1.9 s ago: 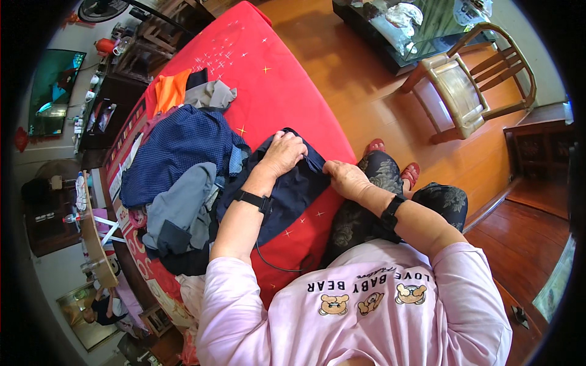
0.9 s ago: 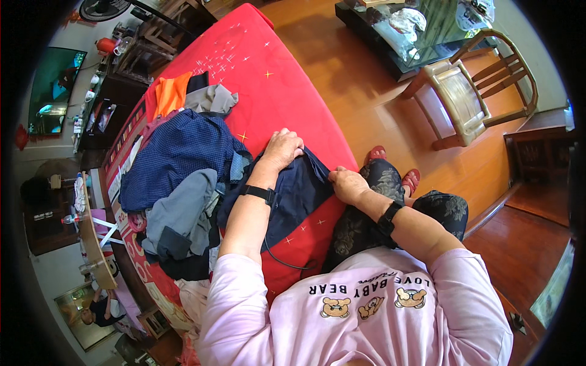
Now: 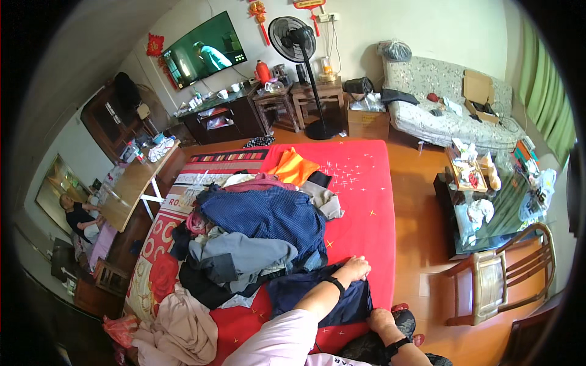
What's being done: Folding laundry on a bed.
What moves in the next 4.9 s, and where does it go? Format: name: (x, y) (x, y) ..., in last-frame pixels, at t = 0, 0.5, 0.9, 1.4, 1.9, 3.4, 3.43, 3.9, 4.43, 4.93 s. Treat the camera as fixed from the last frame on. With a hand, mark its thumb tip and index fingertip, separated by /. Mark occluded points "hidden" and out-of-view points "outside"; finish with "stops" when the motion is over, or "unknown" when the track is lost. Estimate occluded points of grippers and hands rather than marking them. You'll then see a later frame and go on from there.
navy blue shorts: (320, 295) (320, 289) (319, 287) (319, 288) (322, 291) (333, 289) (334, 289) (335, 288) (326, 288) (321, 289)
left hand: (364, 279)/(365, 275) (369, 314)/(370, 302) (372, 311)/(372, 300) (368, 309)/(368, 304) (371, 316)/(376, 306) (351, 256)/(353, 249) (351, 257)/(353, 250) (354, 245)/(350, 243) (353, 318)/(364, 301) (283, 309)/(265, 293)
right hand: (366, 319)/(373, 317) (374, 309)/(379, 300) (377, 306)/(379, 300) (378, 307)/(378, 302) (377, 308)/(377, 307) (375, 312)/(377, 305) (375, 313)/(377, 305) (375, 314)/(378, 306) (373, 313)/(381, 303) (376, 309)/(383, 295)

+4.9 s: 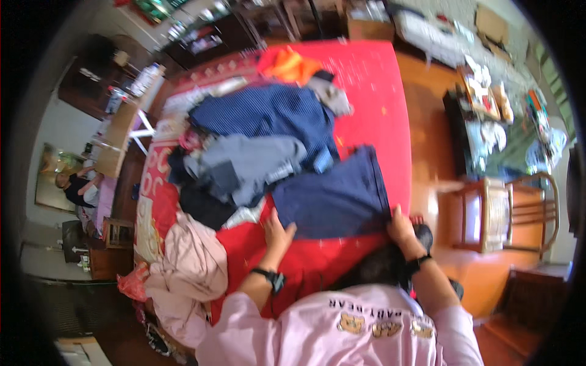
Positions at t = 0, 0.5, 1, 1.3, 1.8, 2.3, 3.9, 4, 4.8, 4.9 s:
navy blue shorts: (333, 199) (337, 206) (339, 210) (340, 214) (344, 210) (350, 213) (341, 225) (342, 225) (338, 221) (336, 224)
left hand: (294, 223)/(274, 207) (300, 235)/(288, 227) (304, 232)/(295, 223) (316, 241)/(312, 244) (365, 173)/(363, 158) (365, 168)/(363, 162) (377, 204)/(377, 194) (377, 204)/(377, 194) (380, 201)/(381, 186) (379, 203)/(380, 188)
right hand: (391, 224)/(398, 209) (396, 227)/(400, 213) (389, 224)/(391, 217) (385, 233)/(388, 228) (379, 227)/(380, 215) (372, 195)/(372, 180) (381, 191)/(381, 187) (381, 191)/(381, 187) (384, 203)/(382, 190) (384, 214)/(380, 198)

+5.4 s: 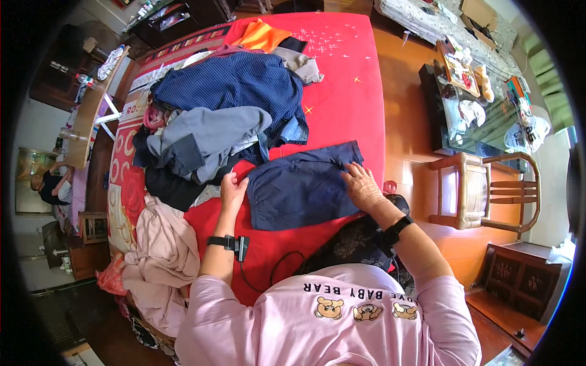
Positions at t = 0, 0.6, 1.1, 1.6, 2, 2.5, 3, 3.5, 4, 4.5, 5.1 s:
navy blue shorts: (304, 188) (298, 185) (303, 190) (330, 189) (335, 185) (334, 184) (335, 185) (335, 185) (335, 181) (335, 185) (335, 187)
left hand: (246, 178)/(235, 173) (255, 186)/(256, 179) (276, 198)/(279, 183) (348, 179)/(332, 166) (325, 158)/(322, 144) (322, 165)/(320, 150) (324, 165)/(321, 154) (313, 162)/(312, 154) (316, 155)/(310, 154) (314, 152)/(310, 150) (336, 168)/(345, 150)
right hand: (351, 184)/(343, 172) (312, 192)/(301, 167) (309, 199)/(302, 176) (355, 176)/(342, 180) (348, 198)/(359, 181) (356, 194)/(361, 178) (355, 197)/(366, 179) (360, 194)/(369, 175) (334, 227)/(320, 215) (336, 234)/(323, 227) (349, 200)/(348, 194)

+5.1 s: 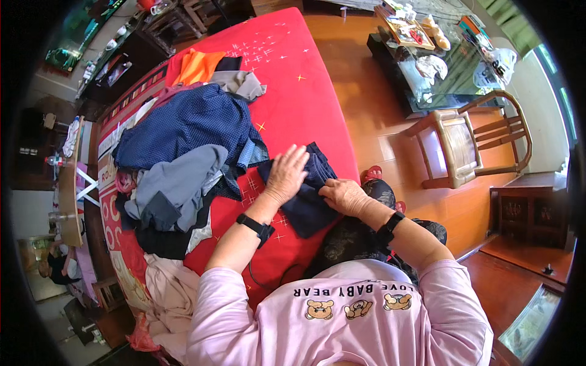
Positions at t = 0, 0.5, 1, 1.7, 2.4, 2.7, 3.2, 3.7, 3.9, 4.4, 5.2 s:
navy blue shorts: (307, 195) (306, 191) (303, 201) (305, 203) (238, 283) (236, 285) (235, 292) stops
grey long-sleeved shirt: (179, 186) (179, 186) (179, 186) (179, 186) (179, 186) (179, 186) (179, 186) (179, 186) (180, 181) (181, 180) (298, 208)
left hand: (304, 174)/(306, 153) (317, 186)/(310, 156) (322, 168)/(332, 149) (323, 175)/(321, 174) (232, 268)/(229, 261) (237, 277)/(226, 263) (210, 246)/(200, 242) (180, 201)/(155, 187) (185, 229)/(177, 227) (152, 197)/(157, 205) (295, 261)/(290, 256)
right hand: (327, 201)/(324, 194) (338, 198)/(343, 189) (346, 201)/(346, 191) (352, 200)/(354, 196) (352, 201)/(355, 198) (353, 202)/(355, 198) (353, 200)/(355, 197) (354, 200)/(355, 197) (352, 200)/(355, 197) (351, 201)/(353, 197) (348, 213)/(344, 186)

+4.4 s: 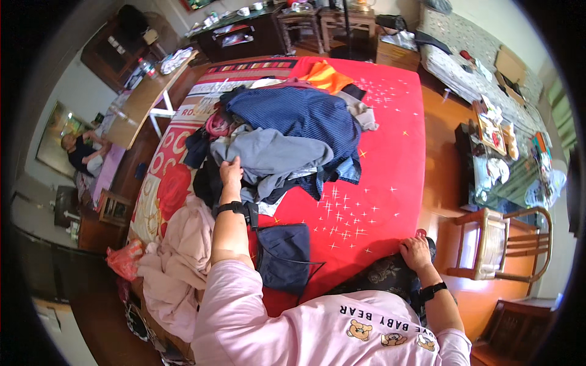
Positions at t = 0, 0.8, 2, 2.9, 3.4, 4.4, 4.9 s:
grey long-sleeved shirt: (271, 157) (366, 231) (390, 239) (383, 223) (385, 224) (398, 180) (378, 187)
left hand: (239, 154)/(236, 163) (342, 271)/(340, 264) (397, 273)/(410, 265) (350, 192)/(373, 191) unknown
right hand: (403, 246)/(404, 245) (402, 250)/(407, 229) (408, 256)/(422, 215) (421, 245)/(426, 214) (442, 239)/(432, 216) (484, 187)/(475, 182) (418, 230)/(421, 224)

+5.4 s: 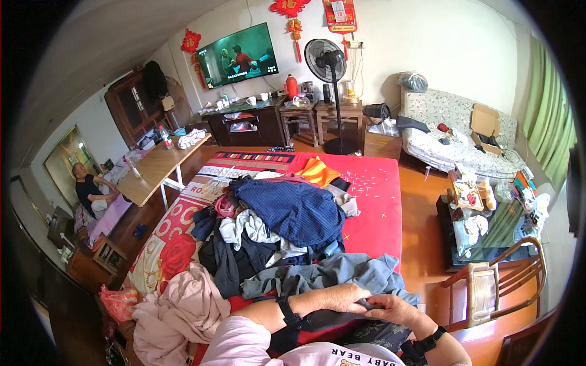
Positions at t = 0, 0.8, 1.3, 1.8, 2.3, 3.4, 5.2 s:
grey long-sleeved shirt: (337, 277) (323, 264) (334, 264) (359, 152) (339, 280) (317, 264) (317, 260)
left hand: (364, 314)/(369, 300) (309, 235)/(305, 235) (292, 227)/(291, 230) (214, 60)/(201, 56) (274, 300)/(272, 294) (390, 307)/(388, 297) (384, 297)/(389, 293)
right hand: (367, 315)/(364, 308) (419, 293)/(422, 290) (430, 273)/(432, 270) (514, 164)/(516, 145) (406, 334)/(405, 328) (393, 300)/(400, 297) (393, 292)/(391, 292)

